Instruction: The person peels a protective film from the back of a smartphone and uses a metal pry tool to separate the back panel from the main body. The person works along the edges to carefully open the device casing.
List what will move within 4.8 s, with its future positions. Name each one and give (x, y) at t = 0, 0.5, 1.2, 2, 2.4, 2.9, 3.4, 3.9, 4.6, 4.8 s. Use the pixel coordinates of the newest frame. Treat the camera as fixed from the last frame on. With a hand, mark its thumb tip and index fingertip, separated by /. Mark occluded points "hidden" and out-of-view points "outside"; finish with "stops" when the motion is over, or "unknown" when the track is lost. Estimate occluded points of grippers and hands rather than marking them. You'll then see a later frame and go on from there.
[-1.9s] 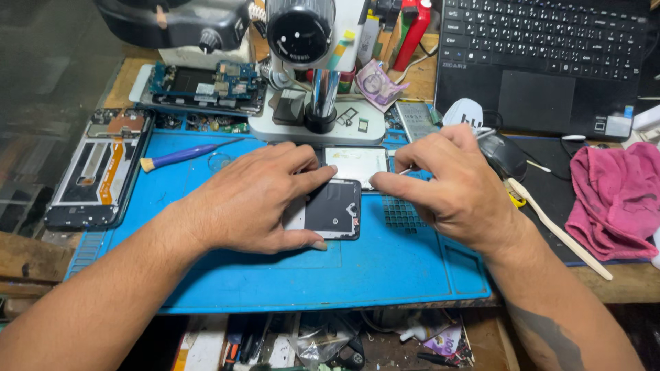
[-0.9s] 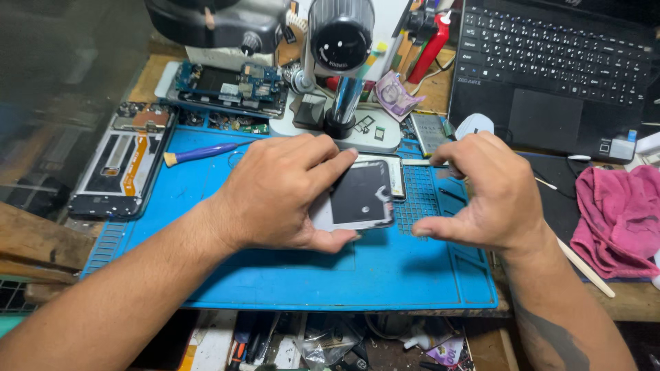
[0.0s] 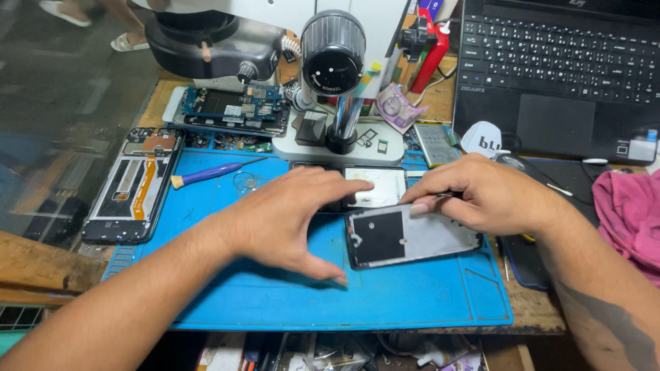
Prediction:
black and silver phone frame panel: (412, 233) (402, 224) (368, 230) (366, 231) (367, 232) (366, 231) (363, 232) (363, 232) (364, 233) (389, 240)
metal tweezers pry tool: (443, 196) hidden hidden hidden hidden hidden hidden hidden (458, 188) (452, 163)
left hand: (336, 281)/(368, 185) (347, 262)/(356, 193) (347, 266)/(355, 200) (348, 268)/(354, 200) (347, 266)/(355, 199) (347, 268)/(355, 201) (345, 267)/(353, 199) (346, 267)/(354, 197) (342, 266)/(352, 198) (341, 263)/(357, 197)
right hand: (442, 205)/(406, 198) (413, 201)/(409, 172) (360, 210)/(365, 200) (361, 214)/(366, 202) (363, 209)/(368, 198) (362, 209)/(367, 198) (360, 216)/(365, 206) (358, 214)/(363, 203) (366, 209)/(364, 195) (369, 206)/(369, 193)

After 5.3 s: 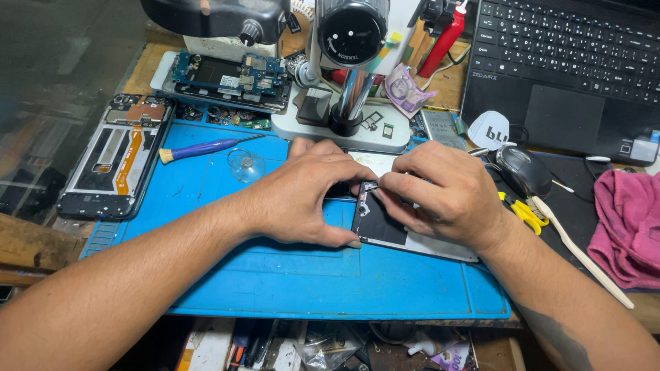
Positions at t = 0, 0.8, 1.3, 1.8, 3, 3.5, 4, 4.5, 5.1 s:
black and silver phone frame panel: (402, 231) (403, 233) (402, 233) (401, 237) (398, 236) (401, 238) (401, 238) (413, 229) (388, 227)
metal tweezers pry tool: (476, 154) (473, 153) (476, 158) (476, 161) (477, 168) hidden hidden hidden (386, 231)
right hand: (382, 192)/(386, 182) (381, 196)/(388, 188) (370, 203)/(384, 183) (369, 209)/(385, 192) (376, 196)/(384, 187) (365, 206)/(381, 188) (365, 202)/(384, 190) (389, 184)/(412, 172) (382, 289)/(373, 206)

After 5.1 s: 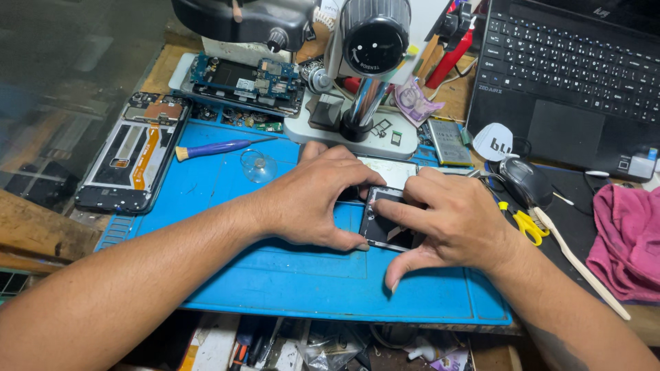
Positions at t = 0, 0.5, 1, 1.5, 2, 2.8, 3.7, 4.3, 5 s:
black and silver phone frame panel: (397, 229) (396, 227) (398, 225) (425, 226) (427, 224) (420, 219) (456, 207) (441, 254) (321, 204)
metal tweezers pry tool: (396, 233) (403, 238) (402, 235) (465, 179) hidden hidden hidden hidden (457, 208)
left hand: (358, 253)/(380, 184) (358, 252)/(378, 185) (359, 250)/(380, 185) (358, 251)/(380, 186) (360, 248)/(377, 184) (358, 248)/(373, 183) (390, 252)/(412, 163) (442, 240)/(478, 221) (318, 247)/(312, 144)
right hand: (390, 289)/(383, 208) (384, 282)/(386, 203) (387, 286)/(384, 198) (444, 189)/(457, 158) (516, 140)/(522, 138) (428, 221)/(444, 172) (447, 197)/(458, 169) (434, 146)/(407, 173) (355, 222)/(360, 214)

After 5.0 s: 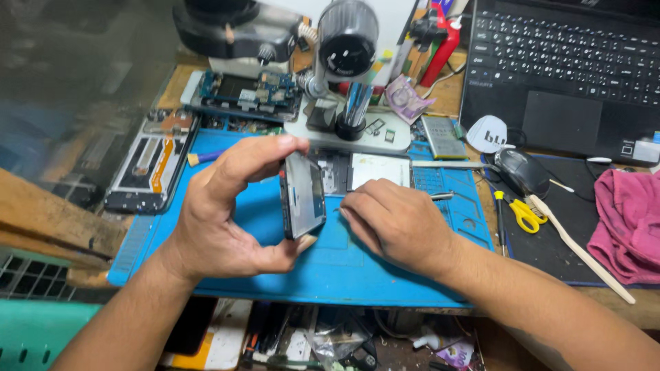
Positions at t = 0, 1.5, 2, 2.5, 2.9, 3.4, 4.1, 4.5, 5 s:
black and silver phone frame panel: (303, 196) (291, 199) (292, 193) (289, 198) (287, 201) (289, 202) (289, 201) (291, 208) (290, 209)
metal tweezers pry tool: (439, 197) (423, 195) (422, 194) (419, 193) (416, 191) (418, 193) (415, 192) (422, 199) (420, 201)
left hand: (305, 238)/(289, 141) (303, 241)/(285, 150) (306, 235)/(283, 144) (305, 238)/(281, 147) (305, 240)/(284, 144) (304, 241)/(283, 151) (305, 242)/(284, 149) (307, 245)/(283, 156) (306, 242)/(278, 158)
right hand: (344, 216)/(348, 207) (333, 216)/(335, 205) (333, 225)/(333, 212) (335, 221)/(333, 210) (334, 226)/(335, 211) (334, 224)/(333, 212) (338, 232)/(333, 218) (334, 224)/(334, 209) (334, 228)/(331, 216)

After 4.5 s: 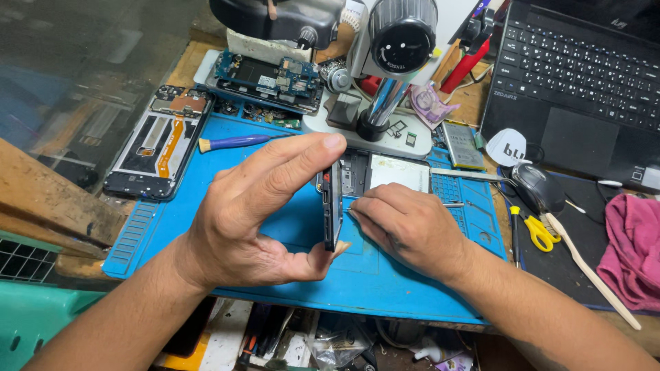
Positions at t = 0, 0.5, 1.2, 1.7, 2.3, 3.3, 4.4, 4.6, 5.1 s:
black and silver phone frame panel: (332, 204) (330, 205) (330, 200) (329, 202) (329, 201) (329, 203) (326, 202) (327, 204) (328, 259)
left hand: (340, 245)/(335, 147) (339, 242)/(329, 148) (337, 240)/(332, 143) (335, 241)/(328, 147) (339, 241)/(334, 144) (340, 241)/(332, 144) (340, 241)/(332, 145) (334, 243)/(328, 148) (332, 313)/(321, 274)

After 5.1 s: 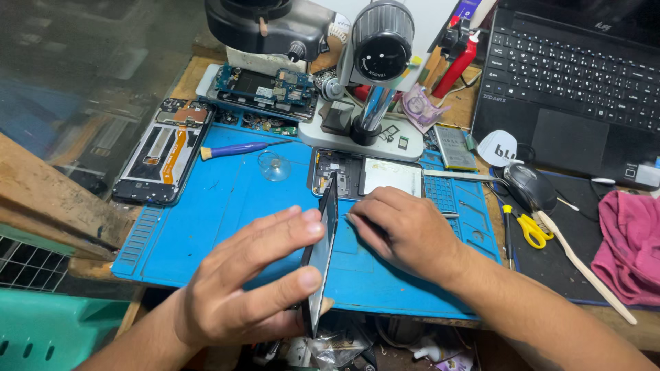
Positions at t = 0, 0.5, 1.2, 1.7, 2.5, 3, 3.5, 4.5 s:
black and silver phone frame panel: (322, 256) (321, 262) (322, 257) (308, 223) (332, 183) (330, 188) (329, 204) (325, 197)
metal tweezers pry tool: (449, 215) (445, 216) (447, 213) (461, 207) (449, 206) stops
left hand: (326, 308)/(314, 268) (325, 319)/(316, 294) (323, 311)/(317, 288) (318, 276)/(282, 198) (328, 231)/(335, 127) (329, 235)/(335, 134) (323, 246)/(329, 154) (328, 244)/(325, 146)
right hand: (354, 224)/(358, 214) (349, 226)/(351, 216) (355, 216)/(355, 207) (388, 240)/(353, 224) (353, 215)/(355, 202) stops

